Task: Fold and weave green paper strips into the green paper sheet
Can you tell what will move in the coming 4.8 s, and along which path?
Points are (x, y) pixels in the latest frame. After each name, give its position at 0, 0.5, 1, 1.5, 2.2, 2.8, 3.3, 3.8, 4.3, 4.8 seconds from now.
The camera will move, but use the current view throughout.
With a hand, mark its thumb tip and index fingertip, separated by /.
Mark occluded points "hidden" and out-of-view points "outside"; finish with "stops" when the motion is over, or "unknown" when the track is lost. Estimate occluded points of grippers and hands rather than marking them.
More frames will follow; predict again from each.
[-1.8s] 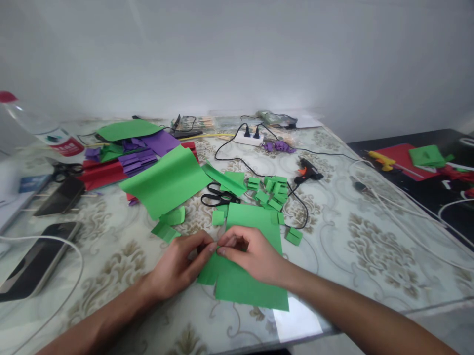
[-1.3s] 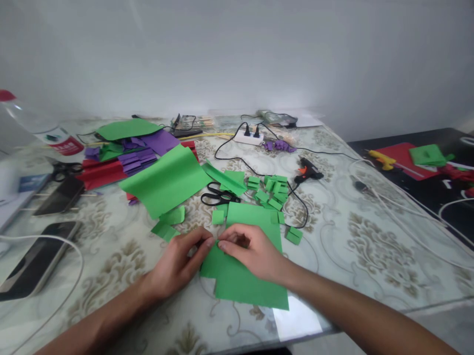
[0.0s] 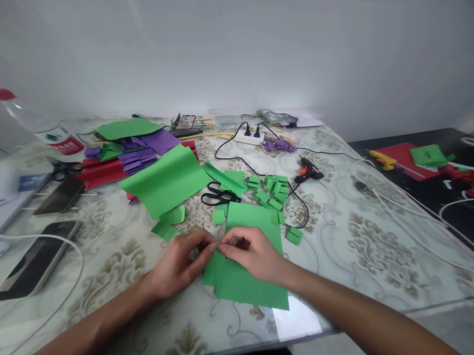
folded green paper strip: (213, 268) (213, 268) (213, 269) (213, 269) (214, 267) (215, 264) (217, 254) (218, 253) (213, 245) (219, 242)
left hand: (214, 245)/(214, 253) (213, 246)/(213, 254) (214, 246)/(214, 254) (213, 246)/(214, 254) (213, 245)/(213, 253) (211, 242)/(211, 252) (209, 233)/(207, 247) (210, 233)/(210, 234) (211, 240)/(211, 234) (214, 239)/(208, 244)
right hand: (213, 250)/(220, 254) (212, 250)/(221, 255) (211, 250)/(221, 255) (213, 251)/(221, 254) (214, 248)/(221, 253) (215, 246)/(222, 251) (222, 240)/(220, 240) (228, 239)/(218, 241) (221, 244)/(218, 238) (221, 234)/(225, 237)

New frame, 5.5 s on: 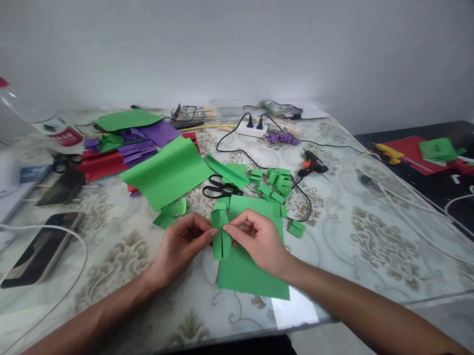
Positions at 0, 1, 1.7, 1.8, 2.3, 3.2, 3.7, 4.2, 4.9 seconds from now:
left hand: (218, 231)/(207, 237) (220, 233)/(211, 231) (219, 229)/(209, 234) (219, 230)/(209, 234) (220, 231)/(208, 220) (221, 233)/(216, 233) (215, 232)/(216, 226) (215, 233)/(214, 232) (218, 233)/(209, 227)
right hand: (224, 227)/(232, 231) (225, 228)/(229, 230) (224, 226)/(232, 230) (225, 226)/(232, 230) (225, 226)/(236, 224) (224, 230)/(233, 215) (218, 234)/(231, 233) (218, 237)/(227, 231) (220, 232)/(232, 236)

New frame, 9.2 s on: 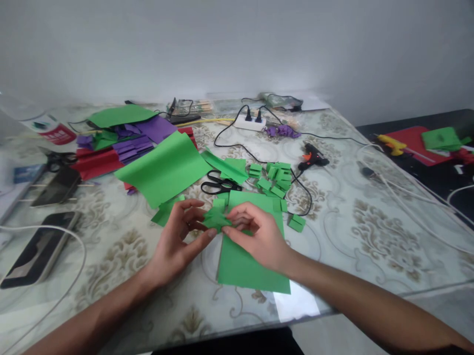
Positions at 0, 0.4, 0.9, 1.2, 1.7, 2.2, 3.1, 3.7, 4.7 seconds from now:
folded green paper strip: (216, 220) (222, 235) (221, 235) (219, 234) (220, 238) (219, 239) (219, 239) (219, 239) (221, 234)
left hand: (213, 229)/(202, 207) (217, 228)/(214, 230) (216, 231)/(218, 226) (213, 228)/(214, 223) (215, 229)/(217, 226) (213, 229)/(217, 229) (212, 229)/(215, 231) (213, 229)/(214, 231) (210, 230)/(212, 228)
right hand: (223, 230)/(228, 220) (221, 232)/(222, 216) (218, 233)/(221, 224) (220, 228)/(220, 221) (220, 230)/(219, 227) (219, 230)/(218, 222) (219, 231)/(219, 227) (220, 230)/(219, 230) (222, 226)/(223, 226)

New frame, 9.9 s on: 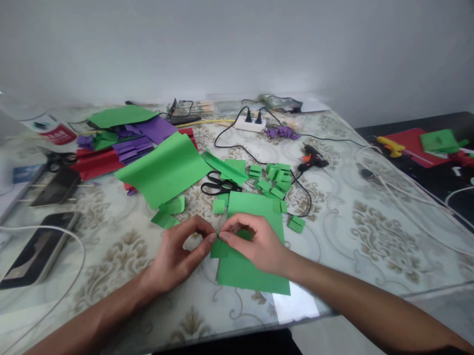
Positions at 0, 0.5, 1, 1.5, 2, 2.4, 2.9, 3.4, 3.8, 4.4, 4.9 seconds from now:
folded green paper strip: (220, 248) (220, 248) (220, 248) (217, 241) (218, 242) (218, 241) (217, 238) stops
left hand: (213, 235)/(212, 239) (213, 236)/(213, 240) (213, 235)/(213, 240) (207, 230)/(208, 233) (210, 232)/(210, 234) (211, 232)/(211, 236) (210, 230)/(210, 233) (209, 226)/(208, 233) (206, 225)/(212, 217) (206, 229)/(215, 224) (206, 230)/(214, 223)
right hand: (218, 234)/(220, 237) (219, 234)/(220, 239) (219, 234)/(221, 238) (222, 229)/(223, 232) (221, 229)/(222, 232) (221, 228)/(222, 232) (222, 228)/(222, 229) (224, 228)/(223, 220) (226, 225)/(224, 224) (227, 224)/(220, 225) (229, 228)/(218, 226)

